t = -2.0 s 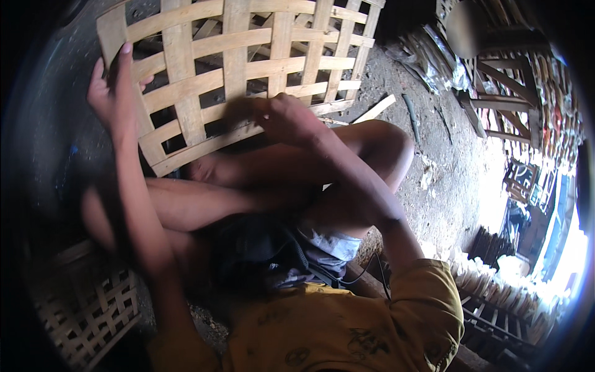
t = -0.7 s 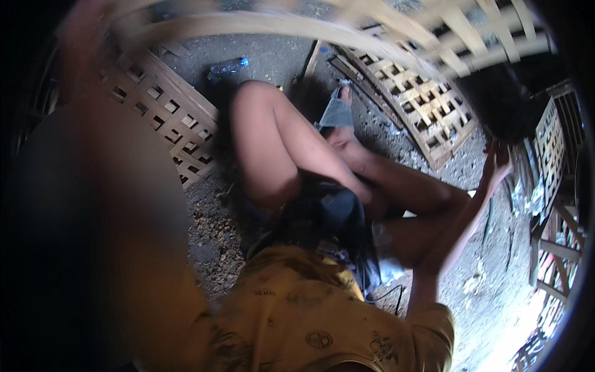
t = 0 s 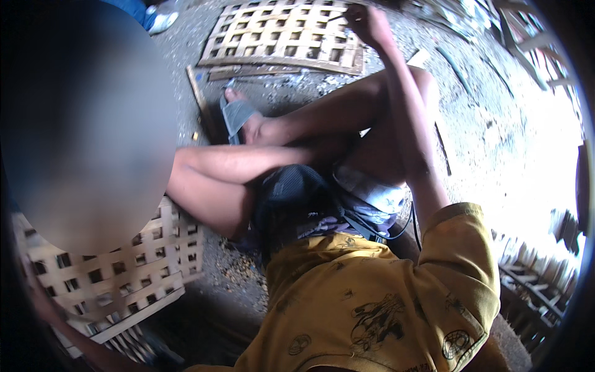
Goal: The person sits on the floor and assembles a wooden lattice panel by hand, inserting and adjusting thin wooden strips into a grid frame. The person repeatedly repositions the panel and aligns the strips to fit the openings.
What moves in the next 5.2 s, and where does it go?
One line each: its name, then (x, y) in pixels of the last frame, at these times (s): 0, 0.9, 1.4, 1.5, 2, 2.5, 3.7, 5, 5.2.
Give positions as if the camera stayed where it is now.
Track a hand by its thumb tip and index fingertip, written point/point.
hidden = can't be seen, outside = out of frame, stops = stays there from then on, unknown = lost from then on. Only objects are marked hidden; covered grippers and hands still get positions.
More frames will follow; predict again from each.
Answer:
diagonal-weave yellowish wooden lattice panel: (284, 35) (284, 35) (297, 35) (296, 29) outside outside outside outside outside
small thin stick tool: (336, 18) outside outside outside outside outside hidden outside outside
right hand: (358, 13)/(358, 14) (373, 1)/outside outside outside outside outside unknown

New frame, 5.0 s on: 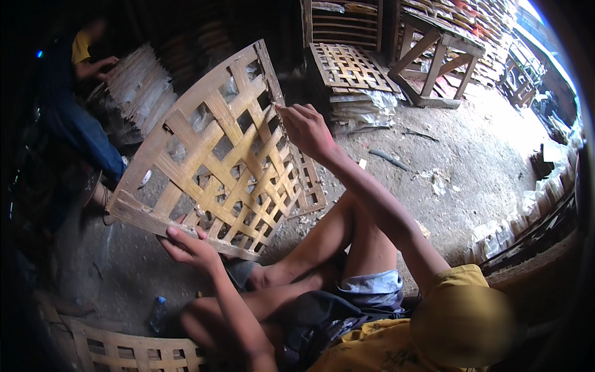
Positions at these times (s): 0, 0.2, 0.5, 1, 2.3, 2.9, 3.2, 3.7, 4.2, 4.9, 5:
diagonal-weave yellowish wooden lattice panel: (221, 163) (219, 164) (217, 166) (216, 162) (216, 179) (217, 174) (212, 169) (212, 169) (210, 170) stops
small thin stick tool: (278, 106) (278, 115) (285, 135) (297, 174) (296, 172) (301, 171) (294, 166) (288, 168) (295, 174) (302, 180) (302, 181)
left hand: (167, 228)/(174, 223) (166, 226)/(172, 221) (164, 225)/(171, 218) (163, 225)/(168, 219) (163, 212)/(168, 213) (165, 213)/(167, 210) (164, 216)/(161, 211) (163, 220)/(160, 213) stops
right hand: (284, 117)/(276, 107) (285, 126)/(280, 117) (291, 146)/(285, 136) (302, 177)/(297, 173) (300, 180)/(293, 170) (306, 176)/(304, 171) (296, 166)/(298, 163) (295, 175)/(296, 169) (307, 187)/(308, 186) (303, 183)/(306, 182) (307, 190)/(310, 190)

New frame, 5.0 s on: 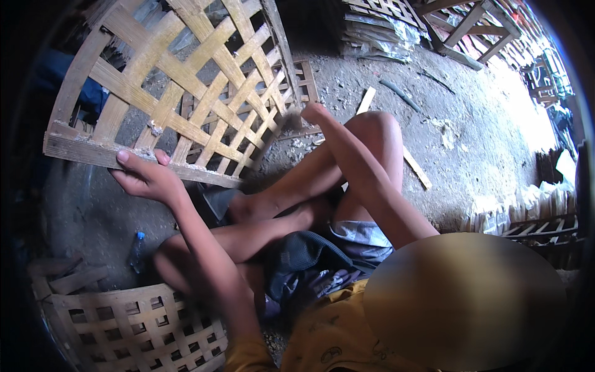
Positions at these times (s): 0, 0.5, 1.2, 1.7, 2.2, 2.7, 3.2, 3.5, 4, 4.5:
diagonal-weave yellowish wooden lattice panel: (184, 84) (189, 80) (191, 91) (185, 82) (193, 84) (195, 82) (199, 68) (190, 70) (193, 71) (196, 70)
small thin stick tool: (299, 99) (296, 102) (295, 109) (292, 98) (290, 95) (287, 90) (98, 123) (109, 162) (107, 139) (152, 131)
left hand: (121, 151)/(120, 141) (120, 149)/(124, 139) (116, 152)/(115, 142) (119, 151)/(120, 141) (119, 154)/(121, 143) (129, 156)/(137, 140) (118, 168)/(122, 152) (119, 165)/(123, 150) (120, 165)/(125, 146) (115, 162)/(123, 146)
right hand: (304, 110)/(308, 111) (301, 102)/(299, 105) (299, 111)/(303, 112) (295, 104)/(296, 105) (297, 110)/(304, 106) (294, 98)/(292, 96) (142, 123)/(111, 116) (144, 153)/(120, 149) (135, 152)/(124, 138) (185, 138)/(164, 130)

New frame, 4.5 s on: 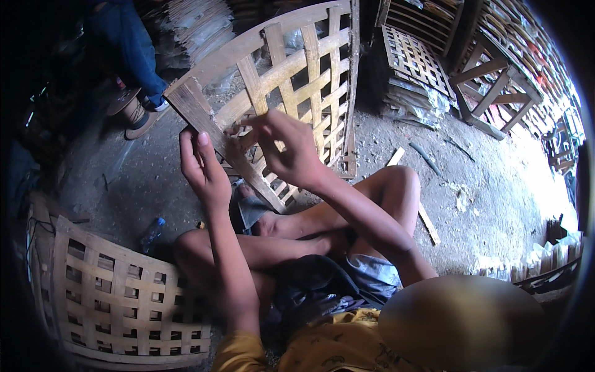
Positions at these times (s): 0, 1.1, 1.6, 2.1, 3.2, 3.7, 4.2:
diagonal-weave yellowish wooden lattice panel: (282, 95) (281, 94) (284, 98) (276, 96) (268, 96) (274, 98) (273, 100)
small thin stick tool: (238, 125) (210, 109) (241, 120) (246, 156) (244, 134) (254, 144) (256, 149)
right hand: (260, 140)/(249, 127) (238, 124)/(224, 109) (263, 131)/(250, 124) (263, 166)/(250, 157) (264, 146)/(252, 137) (267, 162)/(255, 144) (271, 163)/(256, 148)

